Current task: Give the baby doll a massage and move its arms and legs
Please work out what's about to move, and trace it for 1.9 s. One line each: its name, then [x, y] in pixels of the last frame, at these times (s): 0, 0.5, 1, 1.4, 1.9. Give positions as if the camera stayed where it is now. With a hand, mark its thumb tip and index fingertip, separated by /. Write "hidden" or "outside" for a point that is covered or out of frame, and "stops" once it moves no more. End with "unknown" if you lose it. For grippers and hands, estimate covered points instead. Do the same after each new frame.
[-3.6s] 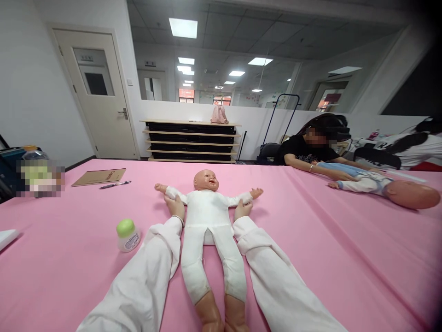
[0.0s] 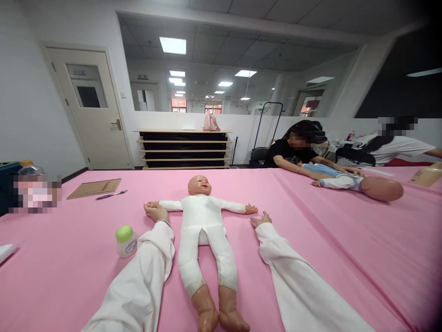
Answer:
left hand: [155, 204]/[145, 204] [156, 204]/[148, 204] [154, 204]/[144, 206] [178, 183]/[177, 175] [203, 197]/[209, 194]

